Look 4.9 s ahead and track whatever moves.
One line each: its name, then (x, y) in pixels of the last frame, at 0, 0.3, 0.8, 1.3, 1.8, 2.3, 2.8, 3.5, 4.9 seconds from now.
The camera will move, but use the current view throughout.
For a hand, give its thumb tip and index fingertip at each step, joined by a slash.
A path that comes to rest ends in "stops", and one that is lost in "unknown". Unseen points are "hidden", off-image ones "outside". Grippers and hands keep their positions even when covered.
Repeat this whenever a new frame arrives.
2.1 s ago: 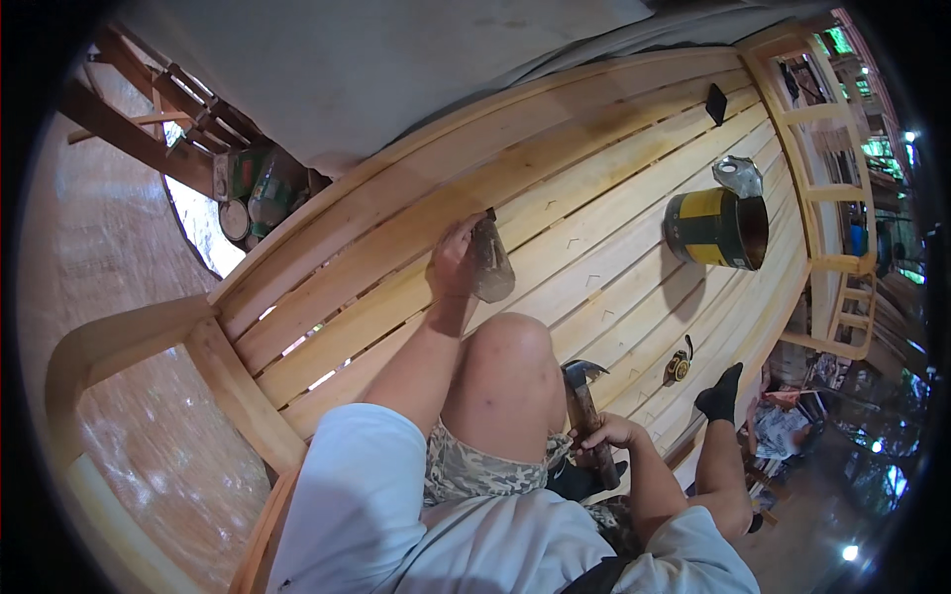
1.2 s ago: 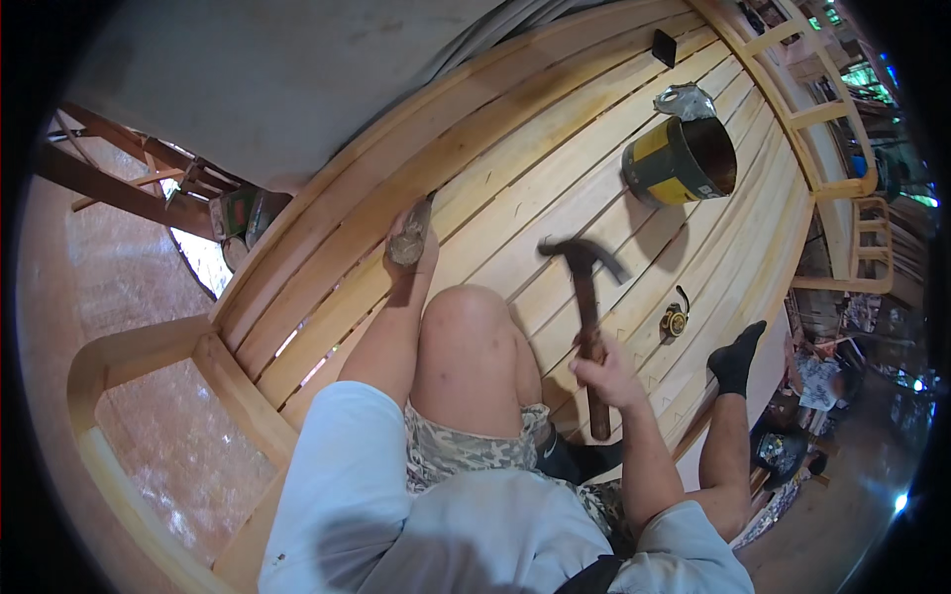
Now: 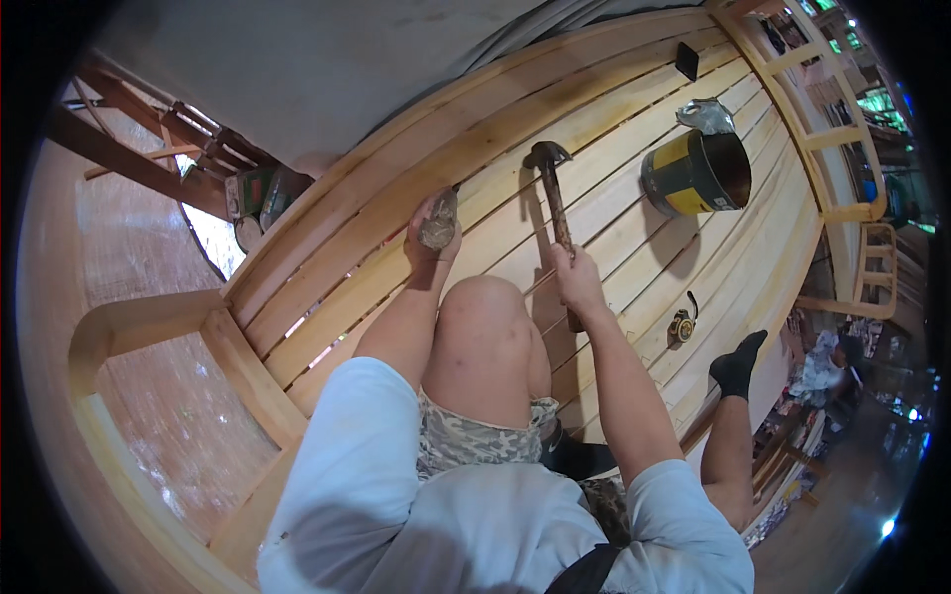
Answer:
claw hammer with wooden handle: (559, 215) (593, 309) (579, 379) (576, 377) (581, 374) (584, 378) (586, 379) (592, 274) (612, 229)
large chisel with wooden handle: (440, 220) (423, 215) (430, 154) (430, 156) (418, 240) (425, 284) (448, 295) (436, 281) (447, 282)
left hand: (446, 209)/(441, 192) (451, 200)/(434, 194) (438, 171)/(434, 162) (461, 186)/(452, 180) (458, 220)/(452, 204) (460, 243)/(458, 227) (464, 249)/(462, 246) (471, 238)/(461, 232) (468, 239)/(457, 236)
right hand: (554, 251)/(559, 263) (580, 352)/(589, 357) (568, 414)/(569, 405) (571, 415)/(566, 402) (584, 420)/(572, 402) (591, 422)/(574, 402) (592, 421)/(575, 403) (582, 304)/(582, 313) (623, 237)/(615, 256)

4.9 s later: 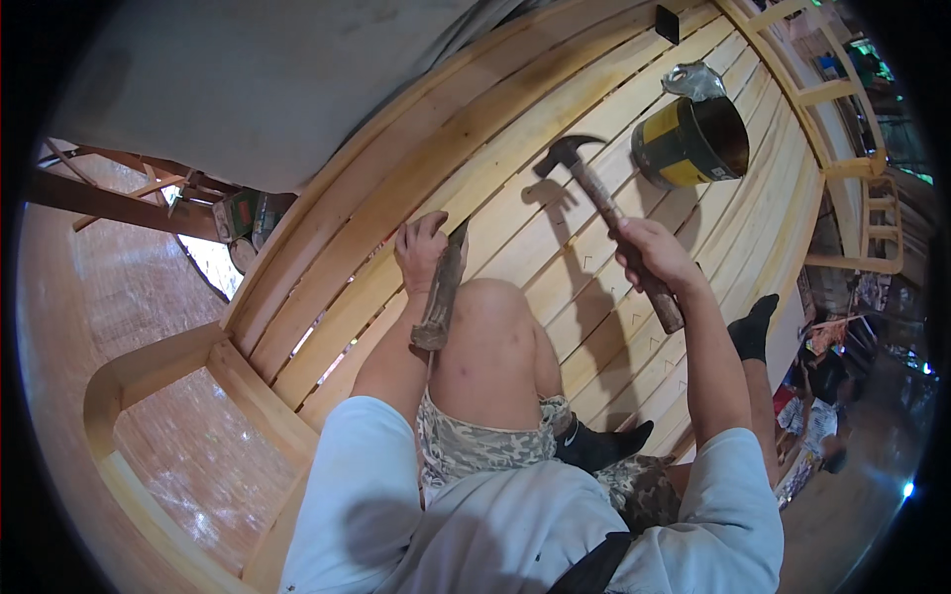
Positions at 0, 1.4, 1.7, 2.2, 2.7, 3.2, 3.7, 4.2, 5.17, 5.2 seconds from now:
claw hammer with wooden handle: (609, 212) (569, 341) (574, 369) (585, 356) (587, 351) (588, 371) (616, 375) (616, 375) (604, 375) (607, 375)
large chisel with wooden handle: (444, 282) (411, 263) (393, 219) (488, 150) (503, 154) (453, 168) (498, 197) (482, 265) (527, 306) (529, 306)
left hand: (461, 236)/(449, 234) (455, 224)/(435, 210) (445, 215)/(440, 209) (525, 165)/(516, 173) (513, 190)/(500, 189) (498, 206)/(487, 210) (507, 217)/(488, 215) (502, 222)/(490, 236) (536, 274)/(551, 297) (538, 275)/(551, 295)
right hand: (621, 219)/(616, 239) (563, 361)/(566, 363) (556, 393)/(557, 394) (574, 383)/(576, 376) (579, 374)/(582, 359) (599, 389)/(598, 379) (581, 331)/(596, 295) (505, 316)/(524, 259) (623, 389)/(625, 372) (626, 391)/(628, 374)

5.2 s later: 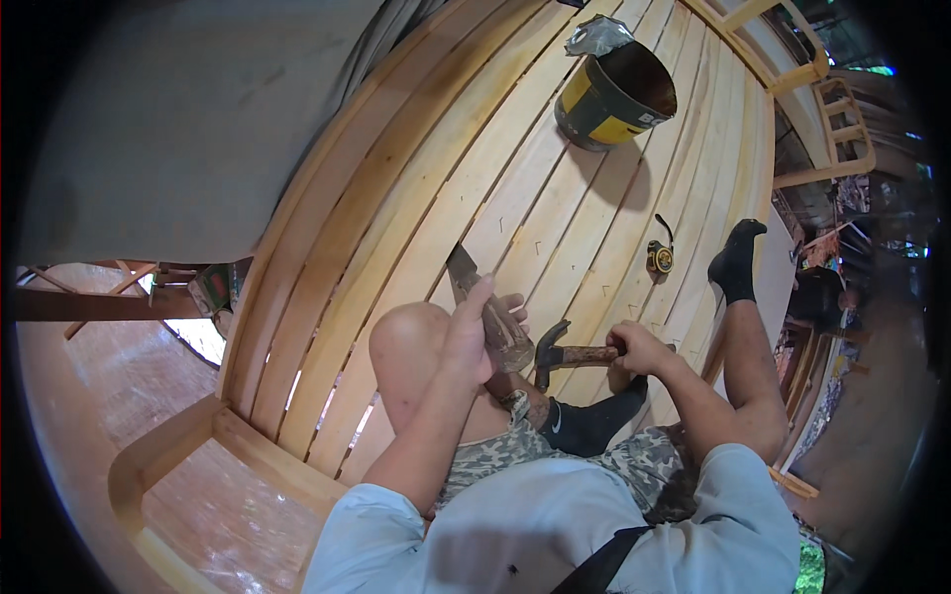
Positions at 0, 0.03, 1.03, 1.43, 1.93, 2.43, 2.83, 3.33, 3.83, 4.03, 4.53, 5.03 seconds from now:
claw hammer with wooden handle: (594, 355) (597, 355) (609, 340) (573, 285) (577, 282) (562, 273) (557, 279) (694, 313) (638, 339) (603, 377) (575, 392) (584, 385)
large chisel with wooden handle: (487, 309) (489, 308) (487, 288) (501, 284) (495, 291) (493, 291) (481, 286) (511, 342) (512, 351) (502, 340) (501, 338) (483, 319)
left hand: (486, 276)/(511, 293) (488, 275)/(509, 292) (490, 271)/(492, 282) (499, 269)/(504, 279) (497, 272)/(502, 286) (496, 270)/(499, 283) (488, 264)/(490, 277) (540, 334)/(539, 347) (541, 325)/(540, 339) (526, 311)/(536, 328) (525, 310)/(534, 326) (500, 292)/(515, 311)
right hand: (618, 365)/(615, 347) (621, 366)/(619, 348) (604, 393)/(600, 369) (559, 329)/(563, 327) (560, 322)/(567, 322) (559, 311)/(565, 311) (557, 304)/(564, 305) (662, 303)/(659, 310) (629, 327)/(623, 336) (599, 356)/(593, 367) (570, 366)/(564, 372) (578, 368)/(570, 368)

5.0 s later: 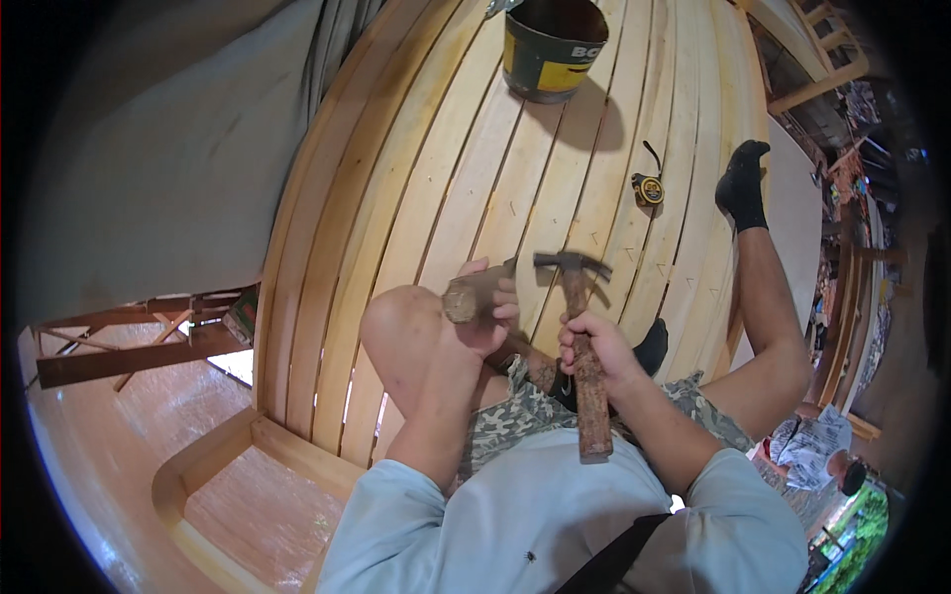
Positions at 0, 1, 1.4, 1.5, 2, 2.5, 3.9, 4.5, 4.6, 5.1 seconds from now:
claw hammer with wooden handle: (581, 339) (576, 242) (563, 216) (576, 197) (566, 226) (542, 204) (418, 176) (411, 157) (408, 166) (413, 107)
large chisel with wooden handle: (478, 291) (482, 290) (497, 299) (502, 303) (542, 333) (271, 311) (328, 344) stops
left hand: (478, 259)/(495, 274) (482, 262)/(495, 272) (500, 263)/(507, 279) (501, 267)/(508, 282) (536, 297)/(545, 312) (301, 321)/(291, 322) (281, 373)/(294, 389) stops
right hand: (574, 321)/(566, 324) (583, 265)/(585, 278) (570, 230)/(577, 242) (573, 229)/(572, 242) (570, 239)/(577, 254) (549, 265)/(550, 264) (427, 194)/(449, 211) (425, 196)/(441, 221) (422, 194)/(442, 214) (426, 183)/(426, 200)

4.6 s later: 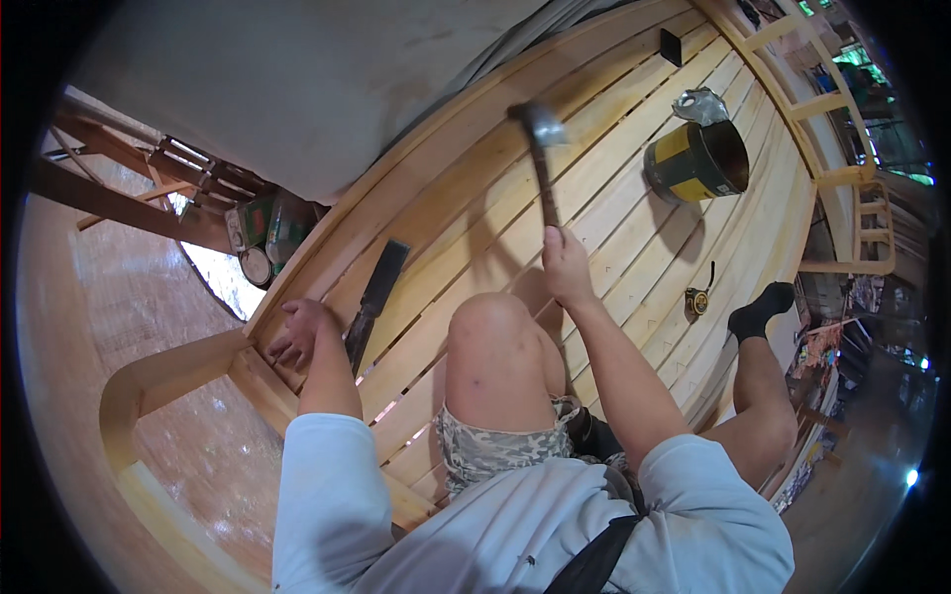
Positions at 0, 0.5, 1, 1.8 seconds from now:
claw hammer with wooden handle: (545, 190) (640, 177) (610, 216) (588, 269)
right hand: (551, 224)/(545, 245) (625, 244)/(590, 245) (588, 263)/(573, 281) (600, 284)/(591, 294)

